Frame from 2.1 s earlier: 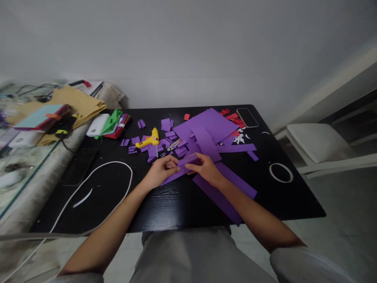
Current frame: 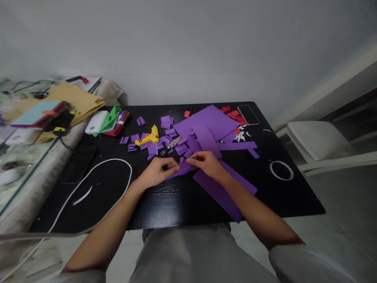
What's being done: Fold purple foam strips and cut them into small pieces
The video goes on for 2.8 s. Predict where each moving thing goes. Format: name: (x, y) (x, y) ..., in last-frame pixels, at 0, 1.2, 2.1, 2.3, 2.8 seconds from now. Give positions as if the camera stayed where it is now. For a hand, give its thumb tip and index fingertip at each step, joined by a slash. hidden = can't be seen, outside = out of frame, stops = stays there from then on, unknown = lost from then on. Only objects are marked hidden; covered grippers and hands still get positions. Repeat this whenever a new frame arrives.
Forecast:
left hand: (180, 169)/(178, 172) (182, 164)/(180, 161) (181, 164)/(181, 163) stops

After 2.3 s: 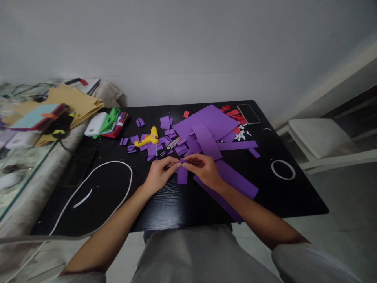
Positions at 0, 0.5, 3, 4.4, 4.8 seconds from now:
purple foam strip: (183, 171) (183, 173) (185, 168) (186, 166) (187, 162)
right hand: (182, 165)/(184, 161) (183, 164)/(183, 163) (185, 159)/(185, 158) (185, 161)/(187, 154) (187, 158)/(191, 153)

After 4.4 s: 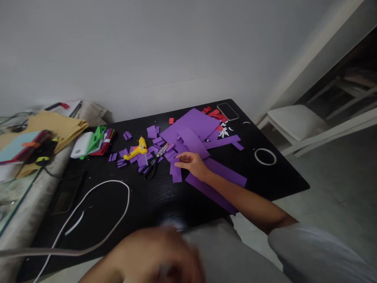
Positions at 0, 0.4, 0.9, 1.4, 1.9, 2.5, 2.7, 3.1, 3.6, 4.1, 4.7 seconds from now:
purple foam strip: (176, 170) (177, 166) (177, 170) (177, 171) (177, 169) (174, 166) (174, 165) (173, 164) (168, 159) stops
left hand: (185, 261)/(191, 250) (176, 167)/(172, 165) (177, 170)/(177, 173) (179, 171)/(177, 173) (182, 175)/(179, 174) (178, 172)/(177, 174) (178, 173)/(177, 175) (175, 169)/(174, 170) (161, 162)/(157, 156) (172, 167)/(169, 169) (173, 166)/(172, 167)
right hand: (174, 165)/(176, 158) (176, 162)/(179, 156) (176, 160)/(176, 161) (176, 160)/(177, 161) (176, 159)/(178, 162) (177, 158)/(178, 161) (177, 158)/(180, 161) (177, 158)/(179, 160) (174, 164)/(177, 160) (174, 169)/(173, 164) (172, 170)/(175, 165)

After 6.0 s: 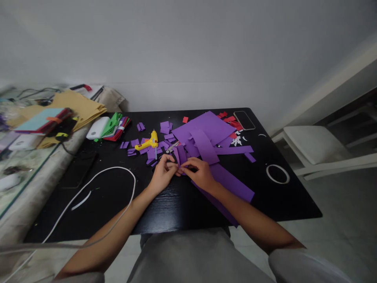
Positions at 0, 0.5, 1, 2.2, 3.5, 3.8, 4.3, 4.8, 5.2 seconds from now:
purple foam strip: (178, 158) (179, 156) (179, 157) (185, 161) (186, 161) (185, 161) (185, 162) stops
left hand: (180, 165)/(174, 162) (180, 165)/(176, 163) (179, 165)/(173, 163) (180, 168)/(178, 164) (182, 170)/(181, 163) (179, 169)/(180, 162) (179, 170)/(180, 161) (179, 169)/(181, 167) (182, 168)/(181, 166)
right hand: (182, 168)/(181, 168) (183, 168)/(180, 167) (183, 167)/(187, 155) (181, 166)/(188, 152) (181, 168)/(187, 156) (181, 170)/(186, 155) (183, 164)/(187, 161) stops

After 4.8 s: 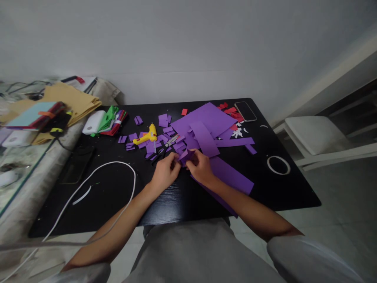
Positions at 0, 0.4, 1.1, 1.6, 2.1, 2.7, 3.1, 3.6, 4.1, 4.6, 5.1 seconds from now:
purple foam strip: (186, 156) (183, 157) (179, 153) (179, 154) (178, 154) (178, 153) (177, 150) (178, 152) (181, 147) stops
left hand: (179, 163)/(180, 161) (182, 161)/(181, 160) (183, 160)/(180, 158) (182, 159)/(178, 157) (178, 160)/(177, 155) (180, 159)/(177, 155) (180, 158)/(177, 156) (182, 158)/(179, 157) (181, 160)/(174, 155) (179, 159)/(181, 158) (180, 160)/(182, 159)
right hand: (186, 161)/(185, 156) (187, 161)/(184, 154) (183, 160)/(182, 157) (185, 160)/(182, 160) (184, 161)/(178, 158) (184, 161)/(178, 160) (183, 159)/(187, 154) stops

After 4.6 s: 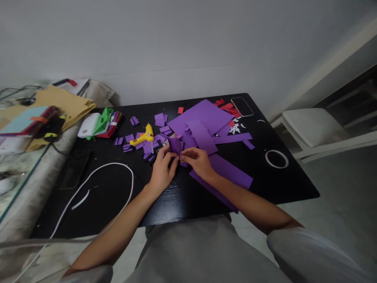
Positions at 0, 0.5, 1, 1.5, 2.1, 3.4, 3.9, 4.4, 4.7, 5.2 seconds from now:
purple foam strip: (176, 146) (178, 147) (180, 148) (178, 154) (182, 157) (182, 158) (180, 157) (179, 155) stops
left hand: (177, 158)/(179, 157) (177, 159)/(180, 158) (177, 162)/(180, 158) (176, 158)/(173, 150) (178, 162)/(177, 155) (178, 162)/(177, 153) stops

